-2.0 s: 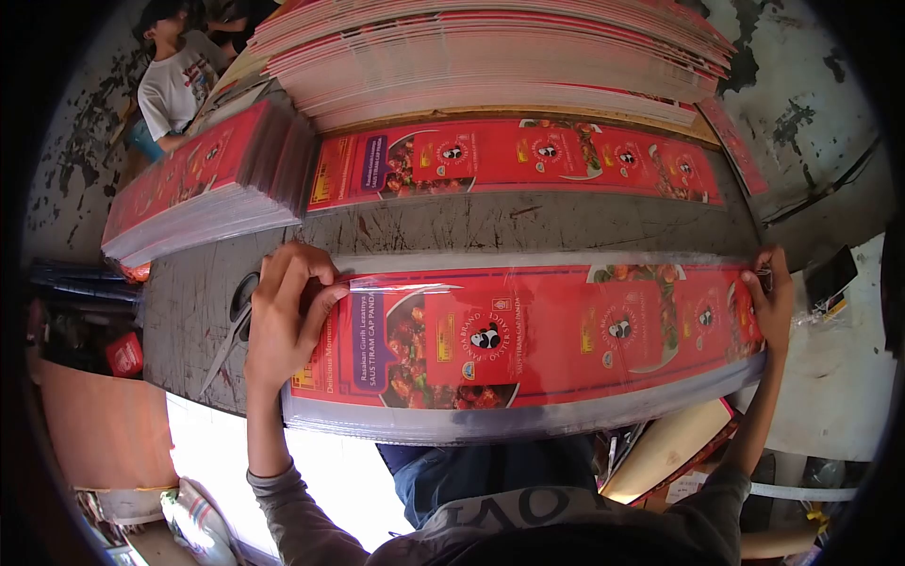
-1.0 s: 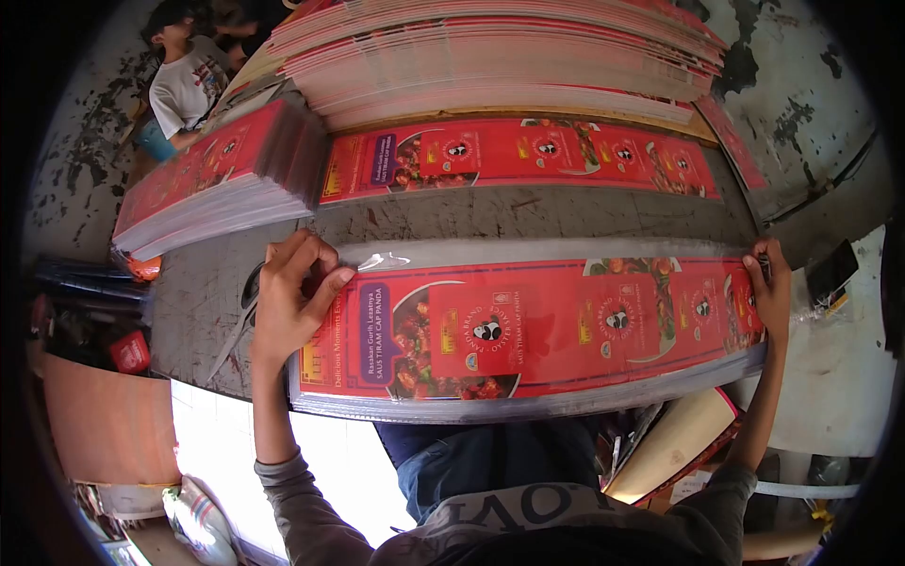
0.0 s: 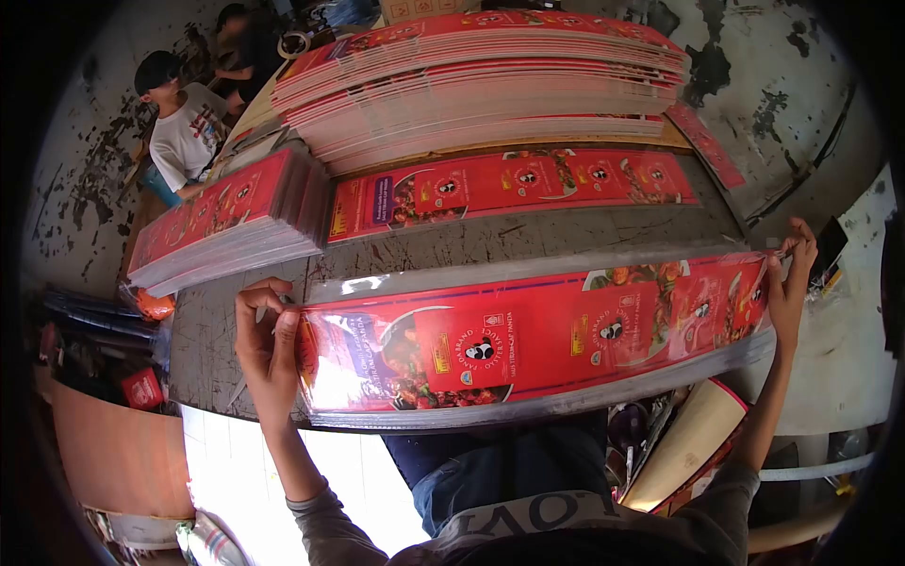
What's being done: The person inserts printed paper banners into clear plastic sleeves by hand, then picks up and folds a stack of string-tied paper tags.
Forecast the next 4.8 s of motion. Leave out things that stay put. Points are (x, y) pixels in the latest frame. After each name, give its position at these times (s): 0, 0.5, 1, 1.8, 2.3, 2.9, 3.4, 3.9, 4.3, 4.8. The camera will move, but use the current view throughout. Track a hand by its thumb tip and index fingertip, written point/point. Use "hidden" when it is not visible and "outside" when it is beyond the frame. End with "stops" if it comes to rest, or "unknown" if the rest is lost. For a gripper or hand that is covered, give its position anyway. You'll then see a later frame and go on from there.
red printed banner in clear sleeve: (543, 337) (554, 236) (512, 188) (497, 182) stops
red printed paper banner: (488, 20) (488, 20) (488, 20) (488, 20) (488, 20) (465, 30) (466, 137) (495, 336) (441, 251) (355, 233)
clear plastic sleeve: hidden (532, 342) (532, 342) (532, 342) (532, 342) (516, 342) (520, 336) (537, 398) (541, 350) (521, 350)
left hand: (288, 310)/(276, 300) (249, 215)/(231, 182) (387, 247)/(391, 203) (364, 248)/(368, 215) (396, 338)/(376, 285) (375, 340)/(368, 307) (351, 334)/(364, 318) (333, 376)/(316, 353) (363, 348)/(354, 331) (354, 339)/(345, 334)
right hand: (773, 252)/(785, 231) (764, 177)/(769, 176) (676, 144)/(687, 156) (671, 155)/(677, 163) (571, 33)/(583, 10) (551, 41)/(547, 24) (670, 173)/(644, 136) (613, 359)/(605, 244) (576, 225)/(580, 144) (426, 221)/(462, 172)

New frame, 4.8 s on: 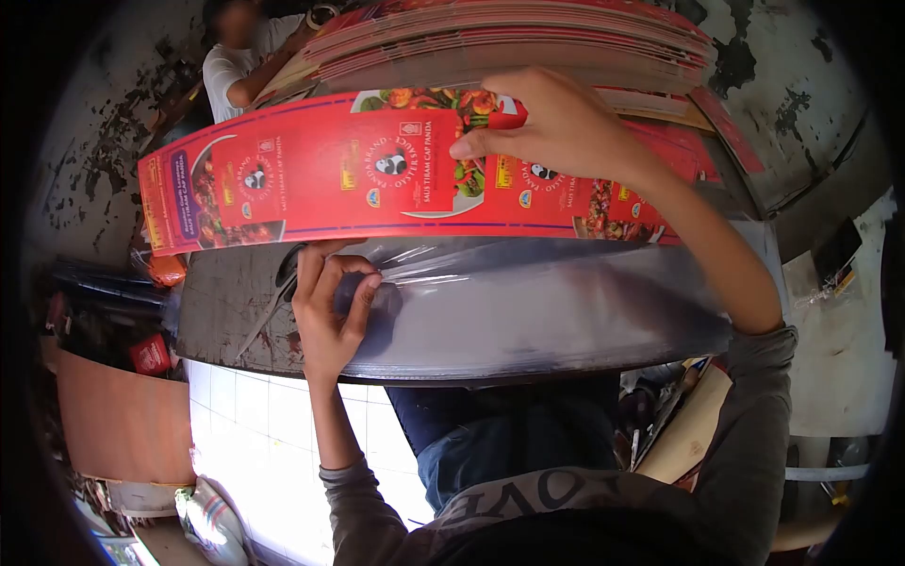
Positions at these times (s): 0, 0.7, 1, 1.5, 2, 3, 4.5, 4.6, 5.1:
red printed paper banner: (389, 166) (554, 187) (553, 191) (552, 201) (553, 211) (552, 197) (551, 213) (550, 213) (549, 206)
clear plastic sleeve: (544, 304) (524, 306) (523, 307) (527, 308) (539, 303) (555, 326) (548, 319) (549, 319) (551, 331)
left hand: (377, 279)/(368, 273) (329, 254)/(316, 225) (328, 254)/(317, 227) (328, 253)/(317, 228) (328, 252)/(304, 217) unknown
right hand: (462, 156)/(498, 117) (658, 178)/(679, 159) (657, 181)/(672, 157) (652, 186)/(670, 168) (655, 184)/(656, 135) (629, 338)/(668, 202) (744, 216)/(742, 193) (747, 213)/(744, 191) (748, 207)/(748, 187)

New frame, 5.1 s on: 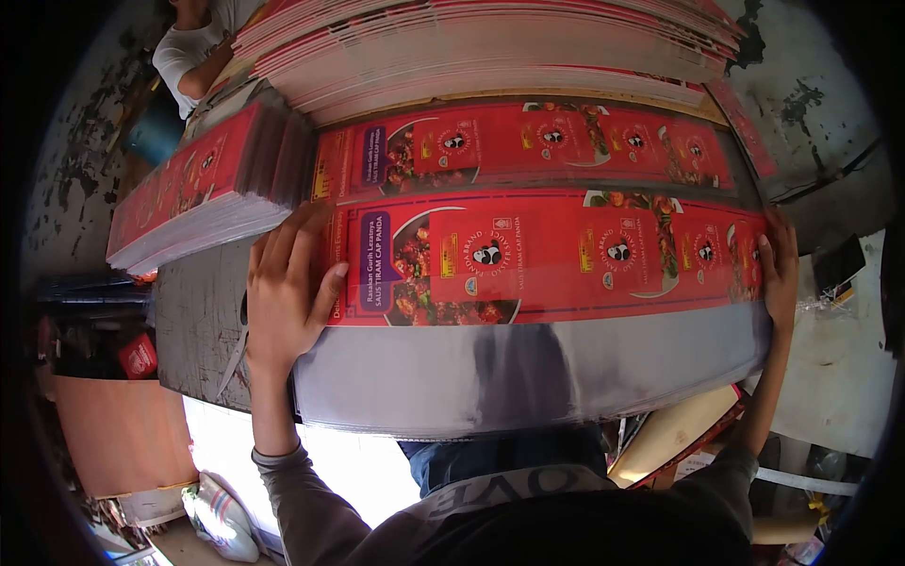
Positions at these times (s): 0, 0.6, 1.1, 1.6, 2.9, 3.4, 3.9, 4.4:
red printed paper banner: (549, 256) (552, 256) (550, 257) (549, 256) (554, 294) (553, 306) stops
left hand: (343, 261)/(323, 208) (343, 263)/(325, 210) (339, 262)/(322, 212) (338, 261)/(321, 212) (327, 254)/(322, 233) stops
right hand: (766, 235)/(769, 210) (762, 236)/(765, 214) (761, 237)/(762, 213) (762, 237)/(763, 215) (763, 239)/(766, 224) (763, 236)/(767, 230) stops

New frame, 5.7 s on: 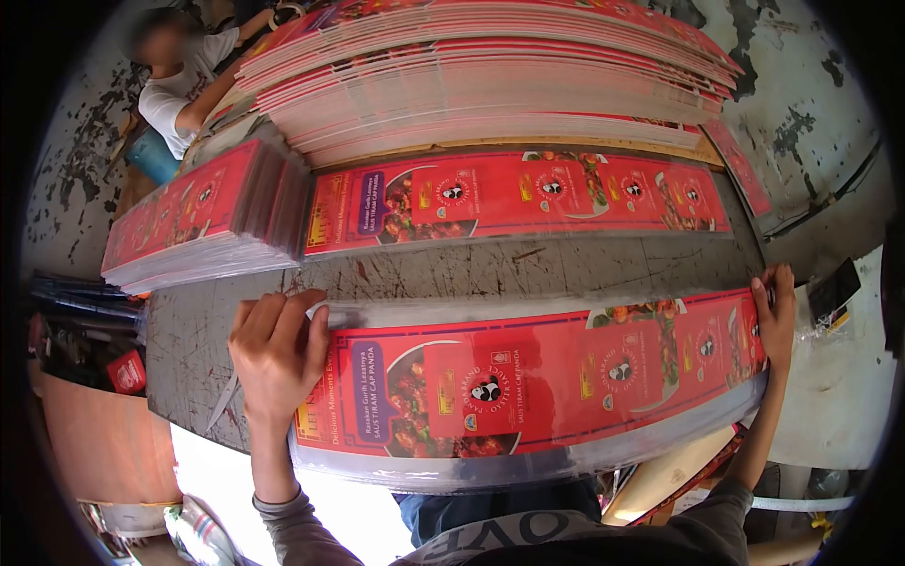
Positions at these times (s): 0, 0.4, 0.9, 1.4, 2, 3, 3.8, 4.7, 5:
left hand: (319, 311)/(315, 300) (326, 320)/(322, 302) (325, 317)/(322, 309) (329, 328)/(311, 314) (386, 402)/(347, 341) (378, 374)/(355, 335) (376, 369)/(363, 339) (375, 366)/(364, 343) (386, 382)/(364, 342)
right hand: (759, 280)/(768, 280) (755, 285)/(767, 284) (754, 282)/(766, 281) (752, 299)/(761, 292) (747, 299)/(762, 293) (745, 300)/(767, 296) stops

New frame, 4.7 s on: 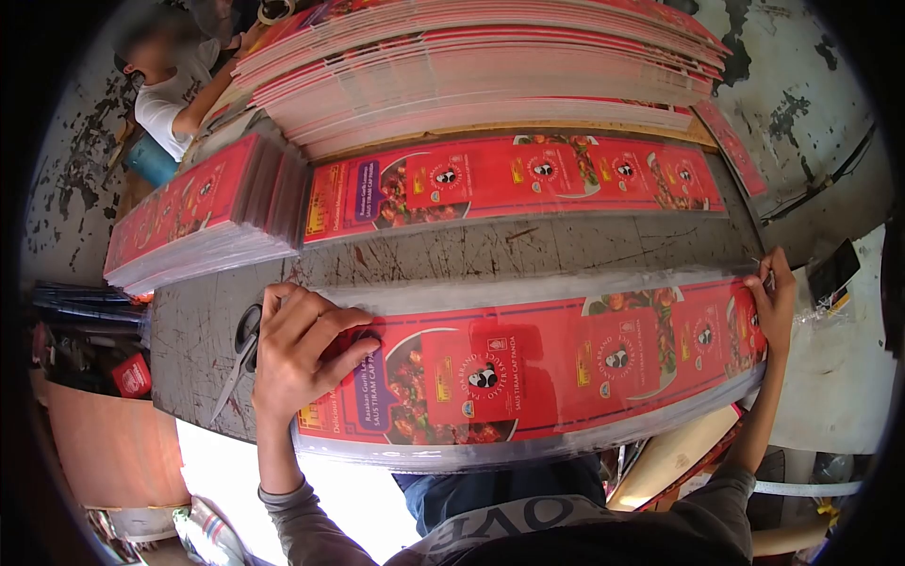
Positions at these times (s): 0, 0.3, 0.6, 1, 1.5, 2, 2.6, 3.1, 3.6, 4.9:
left hand: (372, 345)/(360, 322) (383, 361)/(361, 321) (388, 375)/(364, 319) (374, 351)/(342, 324) (349, 344)/(312, 335) (352, 339)/(322, 333) (352, 333)/(319, 330) (342, 326)/(307, 330) (338, 317)/(307, 327) (335, 315)/(309, 324)

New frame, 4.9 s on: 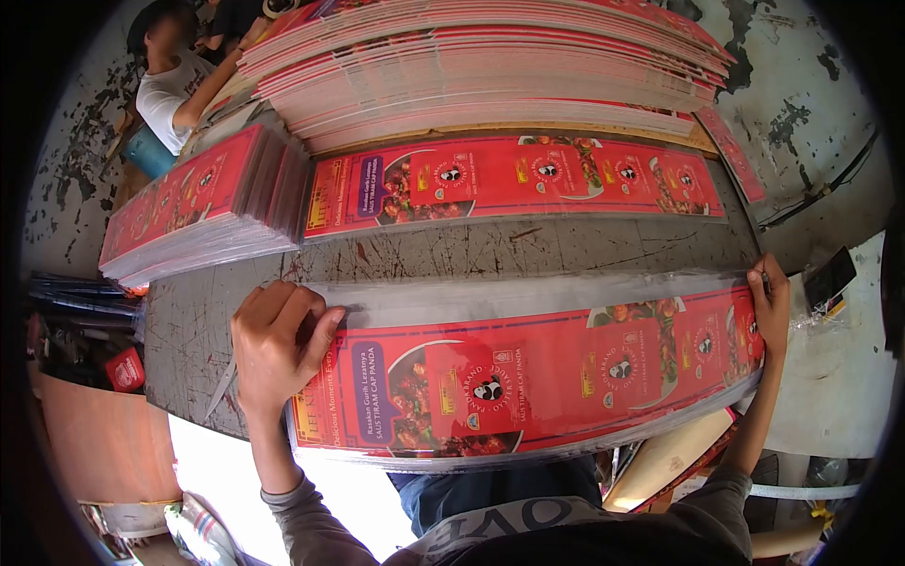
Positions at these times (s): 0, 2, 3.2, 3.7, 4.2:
red printed paper banner: (550, 381) (551, 381) (567, 416) (639, 425) (537, 212)
clear plastic sleeve: (550, 371) (551, 371) (567, 413) (641, 421) (537, 212)
left hand: (337, 310)/(311, 320) (335, 311)/(311, 320) (238, 420)/(248, 347) (151, 433)/(120, 342) (283, 297)/(270, 230)
right hand: (750, 269)/(760, 280) (750, 269)/(758, 279) (760, 355)/(780, 300) (809, 316)/(817, 286) (743, 199)/(749, 170)

